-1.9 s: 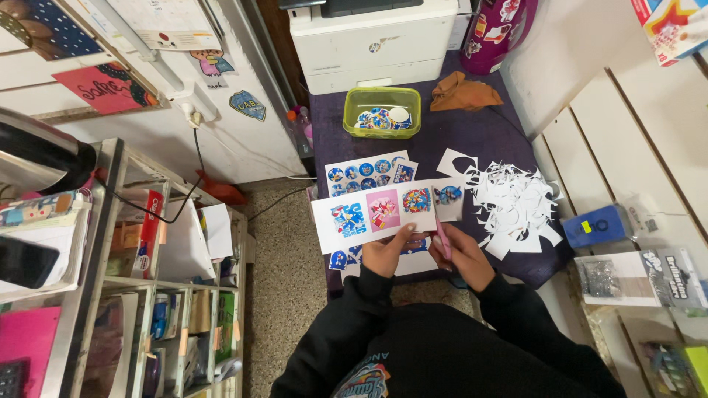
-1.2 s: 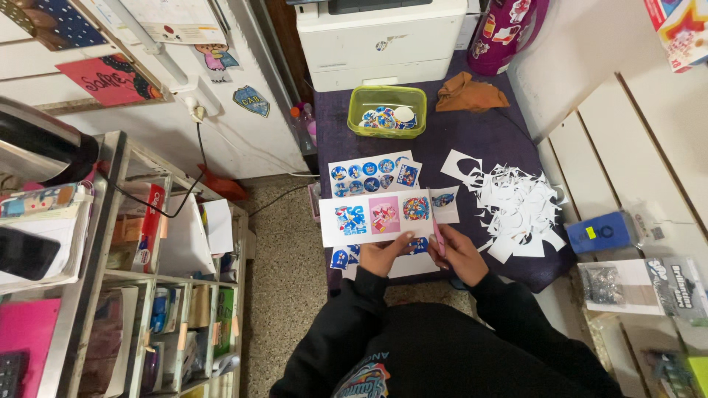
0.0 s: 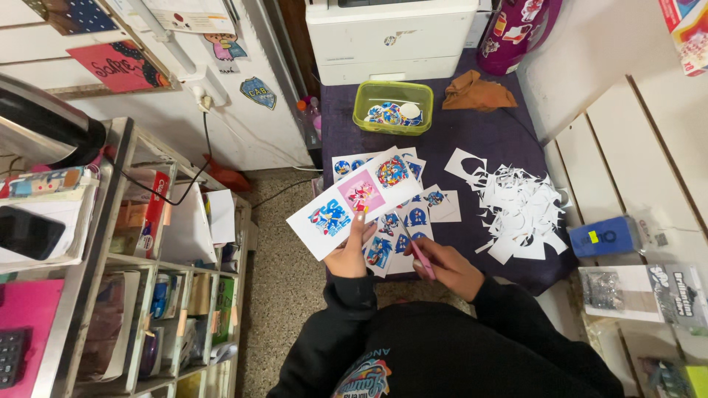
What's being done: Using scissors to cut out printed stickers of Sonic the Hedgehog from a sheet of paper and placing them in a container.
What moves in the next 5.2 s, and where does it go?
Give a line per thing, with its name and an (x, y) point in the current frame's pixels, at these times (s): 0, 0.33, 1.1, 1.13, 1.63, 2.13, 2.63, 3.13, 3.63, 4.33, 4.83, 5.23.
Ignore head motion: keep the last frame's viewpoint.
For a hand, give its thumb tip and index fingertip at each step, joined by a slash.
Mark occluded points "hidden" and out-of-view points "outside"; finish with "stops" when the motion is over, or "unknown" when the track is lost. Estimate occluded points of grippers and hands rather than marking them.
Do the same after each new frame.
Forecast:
pink-handled scissors: (418, 253) (422, 238) (423, 236) (423, 236) (431, 234) (434, 235) (440, 240) (436, 234) (424, 255) (412, 263) (396, 250) (392, 246)
paper with blue Sonic logo sticker: (330, 218) (346, 218) (349, 216) (350, 216) (364, 217) (370, 219) (378, 223) (383, 227) (362, 221) (361, 220) (354, 213) (355, 208)
pink square character sticker: (361, 193) (380, 199) (385, 196) (385, 196) (401, 202) (407, 206) (415, 214) (413, 219) (388, 206) (396, 197) (389, 193) (390, 189)
round multicolored sticker on white paper: (392, 171) (414, 180) (419, 177) (419, 177) (436, 186) (442, 192) (446, 202) (439, 204) (429, 181) stops
left hand: (363, 212)/(345, 207) (380, 218)/(360, 208) (386, 217)/(363, 205) (386, 217)/(364, 204) (401, 225)/(381, 208) (405, 228)/(387, 213) (411, 233)/(398, 221) (379, 234)/(372, 227) (364, 233)/(358, 231) (366, 239)/(355, 231) (358, 232)/(349, 224) (357, 227)/(350, 218)
right hand: (413, 260)/(405, 256) (420, 253)/(408, 249) (420, 252)/(411, 248) (420, 252)/(411, 248) (426, 249)/(416, 247) (430, 250)/(421, 246) (434, 245)/(432, 254) (429, 237)/(428, 245) (423, 262)/(420, 262) (410, 278)/(399, 273) (397, 265)/(384, 261) (388, 264)/(380, 259)

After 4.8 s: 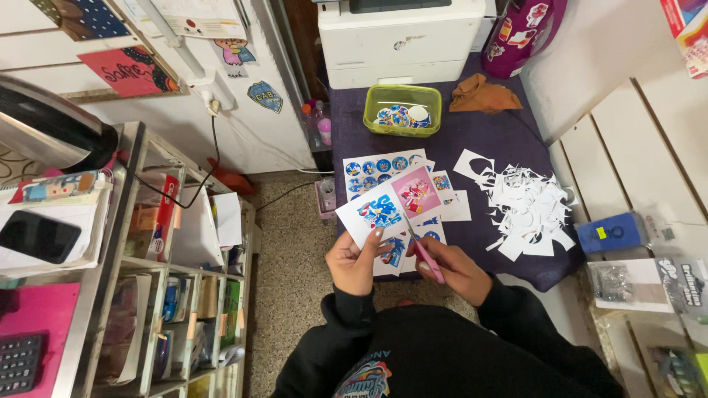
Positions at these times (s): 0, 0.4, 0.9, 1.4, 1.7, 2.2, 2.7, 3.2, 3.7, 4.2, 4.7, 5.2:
pink-handled scissors: (420, 248) (416, 244) (418, 241) (425, 249) (428, 253) (429, 259) (430, 239) (436, 231) (445, 199) (445, 195) (462, 219) (472, 218)
paper with blue Sonic logo sticker: (378, 212) (379, 208) (387, 210) (399, 218) (404, 227) (405, 233) (407, 220) (403, 205) (393, 183) (397, 179) (422, 186) (432, 188)
pink square character sticker: (416, 192) (413, 185) (418, 190) (432, 205) (435, 220) (433, 229) (436, 213) (444, 206) stops
left hand: (382, 230)/(373, 223) (381, 226)/(373, 218) (388, 227)/(382, 220) (396, 234)/(391, 228) (399, 243)/(393, 237) (401, 248)/(396, 242) (407, 230)/(400, 228) (406, 214)/(397, 212) (398, 190)/(386, 190) (414, 191)/(401, 179) (429, 192)/(418, 184) (444, 196)/(431, 188)
right hand: (422, 262)/(408, 259) (413, 261)/(404, 256) (414, 255)/(405, 251) (417, 258)/(411, 255) (421, 259)/(416, 268) (422, 262)/(427, 273) (422, 243)/(430, 251) (434, 240)/(434, 241) (444, 213)/(428, 206) (427, 207)/(430, 188) (461, 235)/(443, 229) (473, 234)/(457, 237)

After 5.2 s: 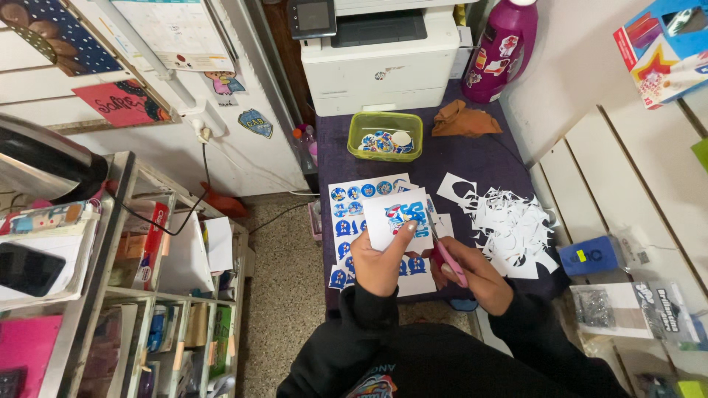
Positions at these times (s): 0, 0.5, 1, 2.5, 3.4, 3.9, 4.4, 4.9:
left hand: (416, 227)/(404, 218) (406, 222)/(396, 217) (414, 230)/(404, 222) (405, 219)/(394, 211) (418, 223)/(402, 209) (411, 224)/(407, 234) (421, 229)/(414, 241) (423, 221)/(421, 245)

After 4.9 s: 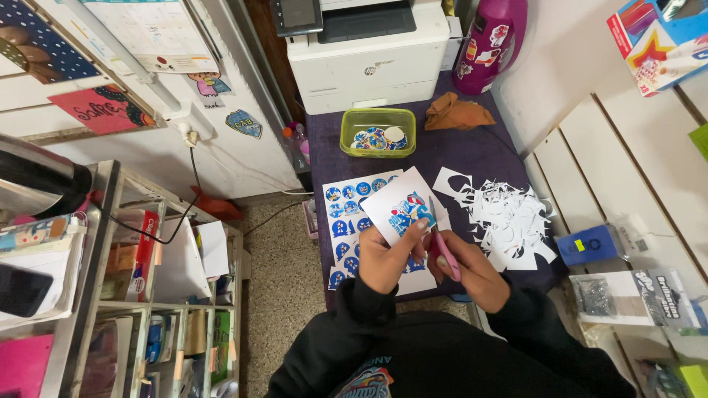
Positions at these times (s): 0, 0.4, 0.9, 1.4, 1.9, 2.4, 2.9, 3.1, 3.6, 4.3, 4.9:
paper with blue Sonic logo sticker: (409, 213) (411, 213) (417, 219) (418, 223) (416, 220) (409, 226) (407, 198) (397, 203) (411, 218) stops
white paper border offcut: hidden hidden hidden hidden hidden hidden (439, 177) (428, 179) (446, 203) (448, 194) (447, 200)
left hand: (422, 222)/(421, 246) (422, 224)/(418, 241) (424, 221)/(420, 254) (425, 227)/(414, 253) (423, 223)/(409, 252) (416, 226)/(393, 251) (415, 212)/(403, 229) (416, 211)/(405, 242) (431, 225)/(424, 244) (422, 228)/(422, 240) (429, 225)/(429, 239)
right hand: (438, 258)/(423, 258) (443, 255)/(432, 256) (445, 256)/(431, 260) (447, 255)/(436, 264) (445, 253)/(444, 269) (456, 261)/(447, 265) (446, 261)/(433, 259) (437, 265)/(427, 267) (453, 268)/(438, 262) (451, 265)/(435, 266) (453, 266)/(441, 264)

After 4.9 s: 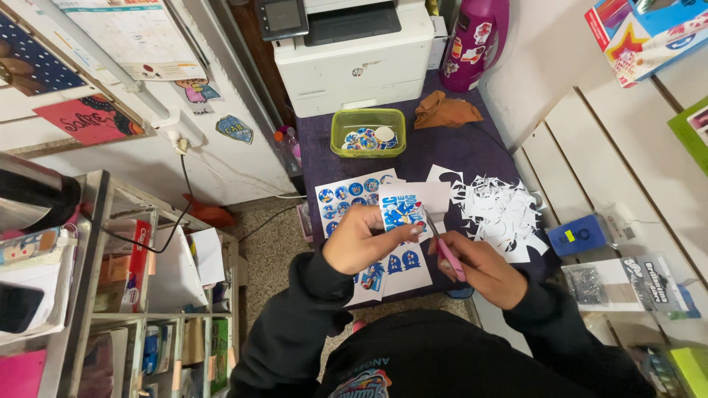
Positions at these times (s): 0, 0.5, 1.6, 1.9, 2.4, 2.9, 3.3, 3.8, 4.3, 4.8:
paper with blue Sonic logo sticker: (403, 213) (407, 213) (404, 217) (406, 218) (409, 217) (413, 217) (411, 224) (404, 230) (410, 209) (410, 204)
left hand: (419, 220)/(419, 235) (420, 227)/(419, 243) (409, 233)/(410, 248) (414, 234)/(413, 250) (416, 233)/(410, 251) (415, 213)/(410, 233) (407, 215)/(396, 240) (406, 224)/(381, 242) (417, 202)/(406, 213) (423, 208)/(415, 227)
right hand: (445, 261)/(434, 259) (439, 255)/(424, 259) (443, 256)/(433, 257) (436, 259)/(414, 235) (438, 253)/(434, 266) (437, 252)/(430, 262) (440, 256)/(427, 261) (441, 268)/(422, 251) (445, 252)/(427, 224) (439, 246)/(419, 240)

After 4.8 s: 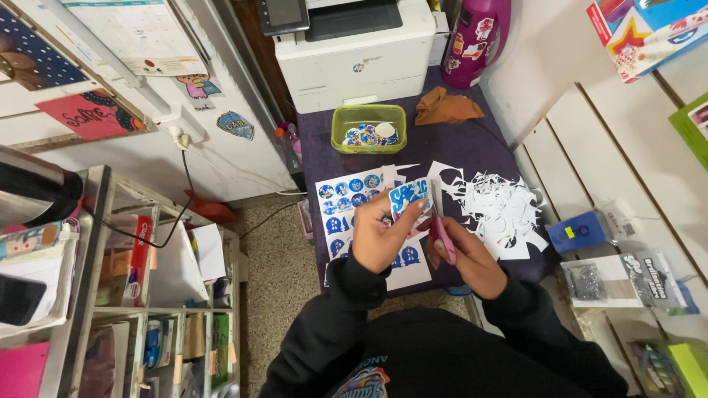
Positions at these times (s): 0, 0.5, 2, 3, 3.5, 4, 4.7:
pink-handled scissors: (440, 228) (454, 227) (478, 220) (470, 182) (450, 176) (407, 121) (456, 217)
paper with blue Sonic logo sticker: (409, 198) (431, 195) (445, 182) (441, 160) (420, 184) (382, 129) (364, 134)
left hand: (422, 201)/(414, 221) (447, 198)/(436, 213) (448, 189)/(435, 200) (440, 168)/(440, 180) (417, 193)/(419, 203) (386, 249)/(383, 243) (406, 217)/(395, 202)
right hand: (439, 240)/(418, 234) (455, 244)/(445, 211) (479, 235)/(466, 235) (468, 192)/(460, 194) (435, 189)/(440, 177) (401, 134)/(405, 122) (443, 224)/(450, 218)

